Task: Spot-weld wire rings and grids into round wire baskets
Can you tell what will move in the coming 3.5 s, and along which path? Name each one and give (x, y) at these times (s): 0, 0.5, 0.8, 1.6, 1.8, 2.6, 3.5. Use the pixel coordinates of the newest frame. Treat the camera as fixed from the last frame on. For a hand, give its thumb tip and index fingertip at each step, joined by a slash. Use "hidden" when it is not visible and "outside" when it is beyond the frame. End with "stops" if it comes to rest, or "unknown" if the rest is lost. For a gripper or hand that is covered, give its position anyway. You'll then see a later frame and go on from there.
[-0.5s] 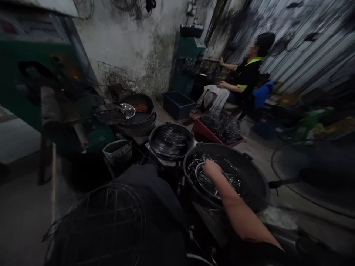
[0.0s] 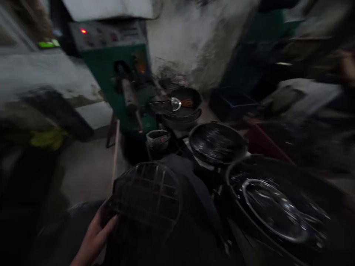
round wire grid basket: (139, 198) (141, 211) (141, 208) (146, 204) (146, 204) (145, 203) (146, 192)
wire ring: (240, 189) (204, 169) (143, 211) (146, 207) (147, 208) (145, 206) hidden

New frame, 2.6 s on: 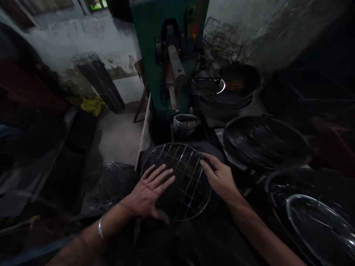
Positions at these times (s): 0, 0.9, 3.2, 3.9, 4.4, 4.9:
round wire grid basket: (177, 180) (182, 170) (181, 126) (184, 126) (184, 125) (183, 118)
left hand: (171, 224)/(176, 178) (173, 165)/(176, 139) (166, 140)/(158, 111) (175, 141)/(170, 121) (177, 139)/(170, 118) (178, 132)/(169, 114)
right hand: (202, 161)/(198, 154) (195, 173)/(188, 156) unknown

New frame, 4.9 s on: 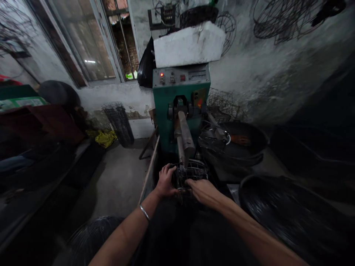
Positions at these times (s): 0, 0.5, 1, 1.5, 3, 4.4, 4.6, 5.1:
round wire grid basket: (191, 176) (189, 176) (189, 178) (186, 176) (182, 171) (188, 177) (188, 176) (188, 175)
left hand: (184, 191)/(176, 168) (184, 192)/(176, 168) (184, 190)/(176, 167) (182, 180)/(175, 161) (171, 183)/(160, 160) (178, 194)/(175, 169) (180, 192)/(177, 167) (180, 188)/(176, 164)

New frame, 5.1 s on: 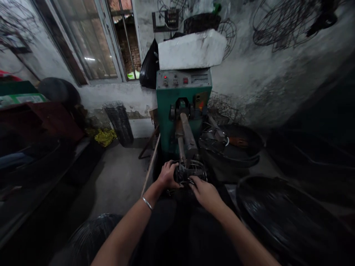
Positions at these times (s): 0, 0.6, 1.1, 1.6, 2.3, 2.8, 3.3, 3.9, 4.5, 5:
round wire grid basket: (190, 174) (188, 173) (188, 170) (182, 172) (190, 179) (191, 178) (191, 174) (188, 171) (185, 168) (182, 174)
left hand: (181, 188)/(177, 164) (181, 176)/(176, 155) (179, 180)/(169, 154) (171, 182)/(163, 161) (179, 195)/(175, 172) (185, 192)/(178, 169) (185, 189)/(178, 166) (183, 174)/(177, 157) (175, 182)/(166, 157) (168, 190)/(167, 164)
right hand: (192, 185)/(188, 179) (197, 196)/(200, 196) (205, 204)/(205, 200) (205, 183)/(195, 184) (191, 192)/(185, 188) (193, 188)/(188, 184) (193, 187)/(188, 183) (193, 192)/(192, 192) (197, 196)/(197, 196) (184, 192)/(179, 179)

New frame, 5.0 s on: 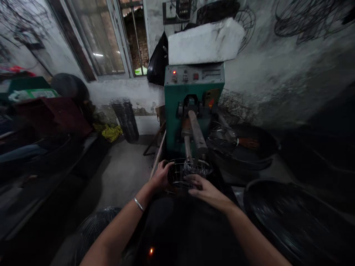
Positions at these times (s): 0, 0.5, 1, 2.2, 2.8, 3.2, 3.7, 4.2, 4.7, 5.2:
round wire grid basket: (189, 174) (195, 179) (194, 179) (197, 173) (195, 171) (191, 167) (187, 176) (196, 180) (197, 179) (197, 175)
left hand: (173, 188)/(173, 163) (178, 192)/(181, 169) (180, 194)/(182, 169) (187, 184)/(184, 160) (186, 176)/(183, 154) (179, 184)/(171, 156) (178, 189)/(174, 165) (186, 197)/(184, 171) (188, 194)/(185, 169) (190, 191)/(186, 167)
right hand: (190, 192)/(185, 179) (197, 192)/(190, 185) (197, 193)/(190, 187) (208, 189)/(202, 185) (209, 193)/(201, 191) (206, 200)/(202, 195) (190, 195)/(184, 184) (194, 194)/(190, 189) (196, 192)/(191, 187) (197, 187)/(192, 183)

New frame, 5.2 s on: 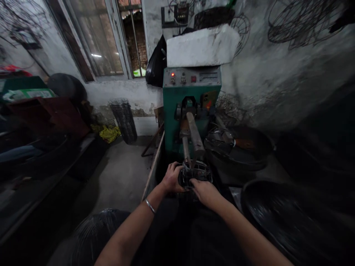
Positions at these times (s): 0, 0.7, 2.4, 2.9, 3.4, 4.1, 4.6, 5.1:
round wire grid basket: (195, 176) (194, 176) hidden hidden (186, 178) (194, 183) (193, 182) (195, 175)
left hand: (188, 191)/(184, 168) (189, 181)/(184, 160) unknown
right hand: (195, 187)/(191, 184) (204, 195)/(198, 188) unknown

